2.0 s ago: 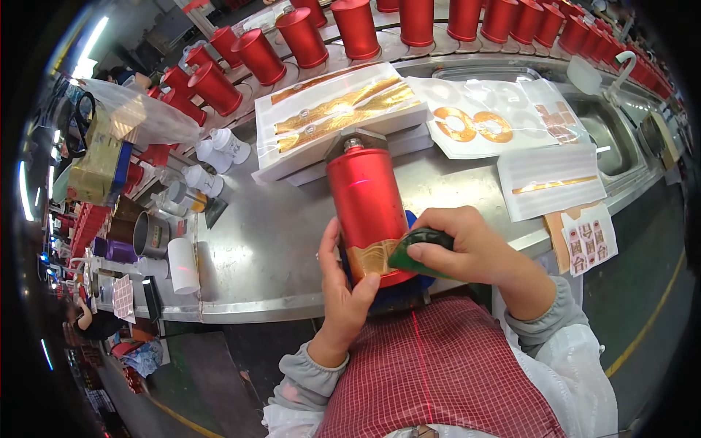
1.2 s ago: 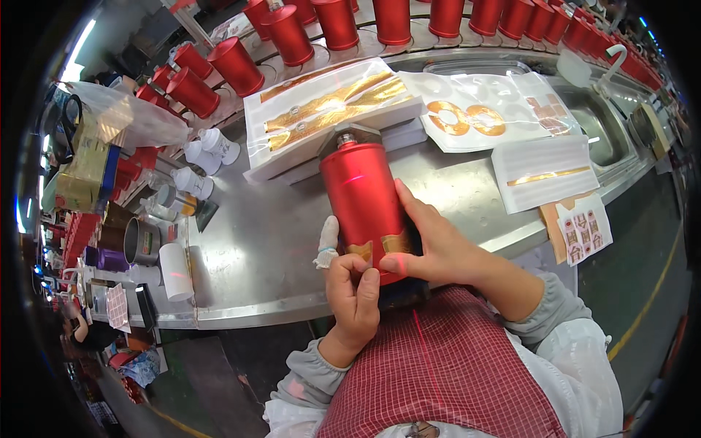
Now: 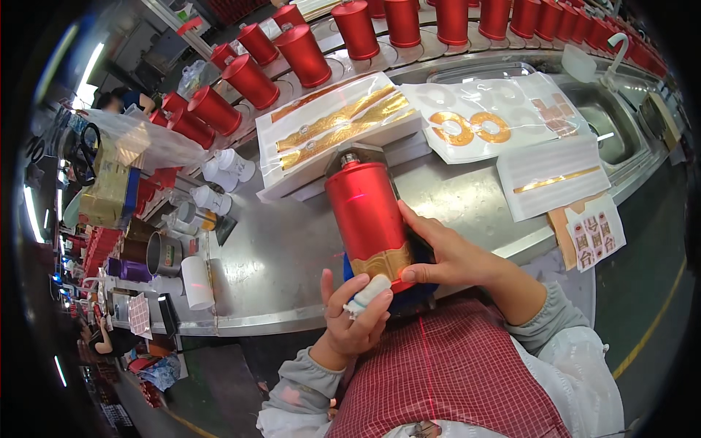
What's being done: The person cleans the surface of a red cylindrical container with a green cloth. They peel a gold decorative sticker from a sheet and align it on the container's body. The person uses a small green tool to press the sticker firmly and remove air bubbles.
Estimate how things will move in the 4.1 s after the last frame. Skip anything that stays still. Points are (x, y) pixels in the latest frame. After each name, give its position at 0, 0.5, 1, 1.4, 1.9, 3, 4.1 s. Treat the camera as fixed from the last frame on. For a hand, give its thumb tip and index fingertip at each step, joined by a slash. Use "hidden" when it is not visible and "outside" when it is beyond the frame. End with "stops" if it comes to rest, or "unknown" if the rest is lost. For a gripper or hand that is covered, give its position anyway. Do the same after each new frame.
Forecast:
left hand: (387, 311)/(388, 296) (363, 274)/(346, 231) (380, 271)/(332, 220) (383, 276)/(335, 222) (385, 260)/(336, 219) (394, 299)/(376, 278) (349, 291)/(346, 284)

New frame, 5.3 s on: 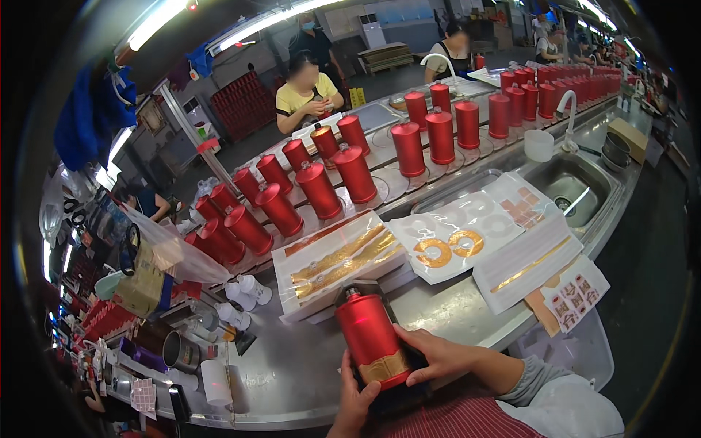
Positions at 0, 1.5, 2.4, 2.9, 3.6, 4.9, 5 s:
small green scraper: hidden hidden (385, 361) (393, 377) (398, 357) (399, 325) (401, 368)
left hand: (379, 383)/(351, 348) (382, 377)/(347, 347) (399, 383)/(350, 354) stops
right hand: (407, 386)/(397, 323) (401, 383)/(393, 322) (390, 364)/(390, 353) (390, 367)/(393, 357) (404, 375)/(399, 371) (403, 354)/(399, 342) (405, 365)/(401, 356)

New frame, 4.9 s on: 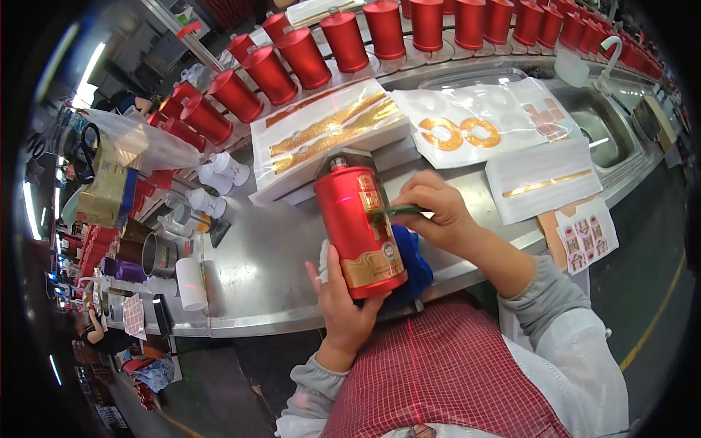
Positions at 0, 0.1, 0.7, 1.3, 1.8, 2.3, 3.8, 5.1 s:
small green scraper: (396, 211) (393, 270) (391, 288) (381, 284) (387, 234) (389, 237) (401, 217) (398, 228)
right hand: (397, 250)/(395, 235) (398, 266)/(395, 253) (388, 272)/(386, 254) (374, 263)/(373, 250) (398, 253)/(397, 240) (399, 266)/(396, 249) (402, 255)/(400, 239) (402, 254)/(398, 237)

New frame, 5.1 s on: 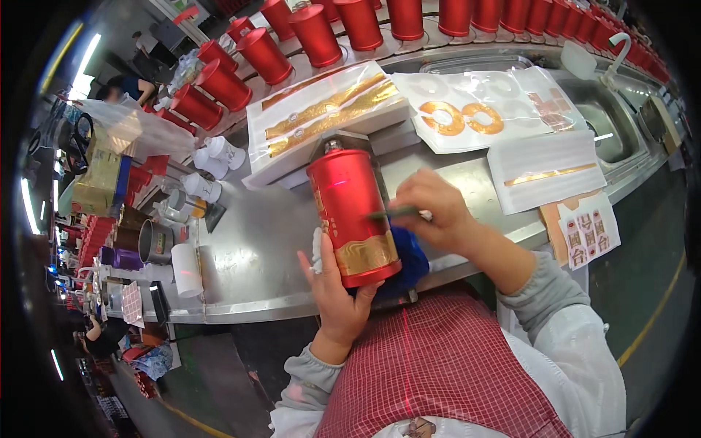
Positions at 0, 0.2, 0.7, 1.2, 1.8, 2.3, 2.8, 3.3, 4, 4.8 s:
small green scraper: (395, 214) (401, 220) (379, 246) (407, 246) (387, 209) (400, 198) (402, 228) (407, 259) (375, 226) (392, 225)
right hand: (399, 241)/(395, 223) (403, 253)/(399, 237) (380, 251)/(384, 233) (399, 256)/(396, 243) (396, 233)/(393, 217) (403, 234)/(399, 218) (401, 248)/(401, 231) (408, 263)/(403, 248) (394, 234)/(387, 222) (401, 234)/(397, 220)

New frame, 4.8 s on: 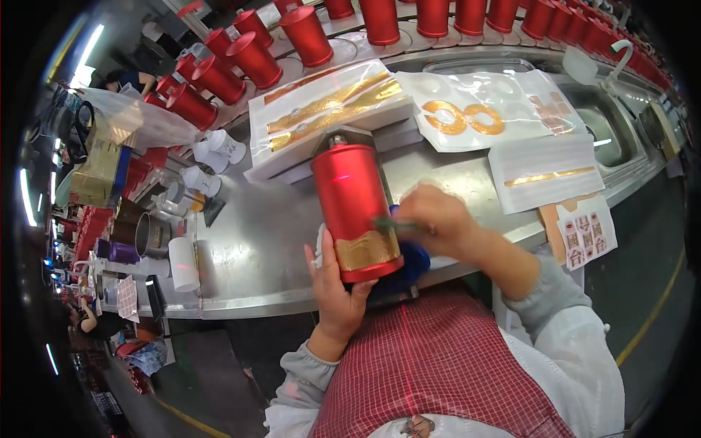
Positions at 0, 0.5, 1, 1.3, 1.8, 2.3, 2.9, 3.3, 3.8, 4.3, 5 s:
small green scraper: (396, 226) (396, 223) (396, 210) (400, 242) (393, 218) (382, 229) (393, 270) (392, 212) (389, 218) (397, 219) (413, 224)
left hand: (381, 282)/(323, 232) (380, 282)/(323, 233) (377, 283)/(322, 234) (373, 283)/(322, 234) (383, 279)/(324, 233) (385, 279)/(322, 232) (373, 279)/(320, 236) (378, 279)/(319, 233) (367, 279)/(320, 236) (369, 277)/(322, 238) (362, 294)/(362, 284)
right hand: (406, 235)/(402, 221) (406, 232)/(404, 220) (399, 233)/(396, 217) (403, 246)/(397, 233) (396, 247)/(396, 233) (390, 236)/(391, 224) (397, 265)/(392, 253) (398, 238)/(399, 225) (394, 240)/(397, 224) (399, 243)/(397, 223) (410, 229)/(408, 212)

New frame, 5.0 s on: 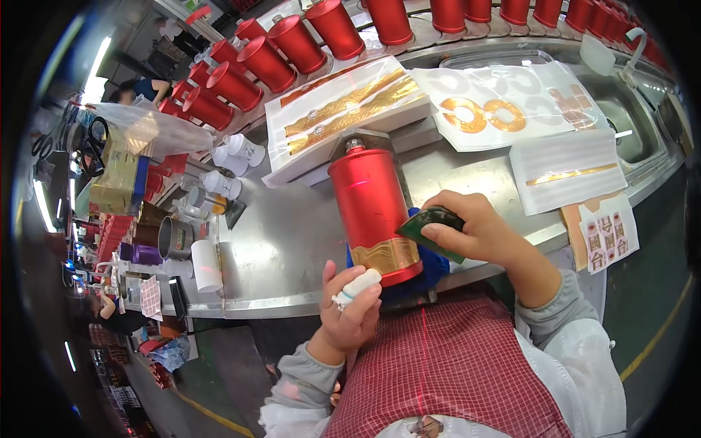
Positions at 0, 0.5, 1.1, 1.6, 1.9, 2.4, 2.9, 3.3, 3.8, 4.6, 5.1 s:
red cylindrical bottle: (373, 212) (372, 210) (376, 209) (381, 209) (366, 202) (364, 195) (359, 198) (365, 195) (374, 190) (363, 194) (376, 192)
small green scraper: (430, 229) (438, 237) (417, 250) (437, 217) (415, 252) hidden hidden hidden hidden hidden hidden
thin gold sticker strip: (573, 173) (573, 173) (573, 173) (573, 173) (573, 173) (573, 173) (573, 173) (557, 149) (555, 151) (561, 155) (553, 158)
left hand: (379, 298)/(379, 289) (370, 292)/(380, 279) (402, 272)/(353, 232) (410, 267)/(357, 228) (392, 266)/(347, 228) (368, 261)/(329, 220) (366, 260)/(324, 224) (373, 259)/(329, 222) (390, 255)/(342, 216) (372, 256)/(329, 219) (392, 252)/(346, 218)
right hand: (427, 234)/(425, 216) (438, 246)/(433, 227) (412, 249)/(403, 233) (434, 224)/(430, 214) (425, 251)/(406, 237) (596, 185)/(585, 168) (560, 172)/(550, 156) (554, 172)/(547, 157) (563, 164)/(556, 153) (548, 174)/(546, 165) (545, 172)/(547, 167)

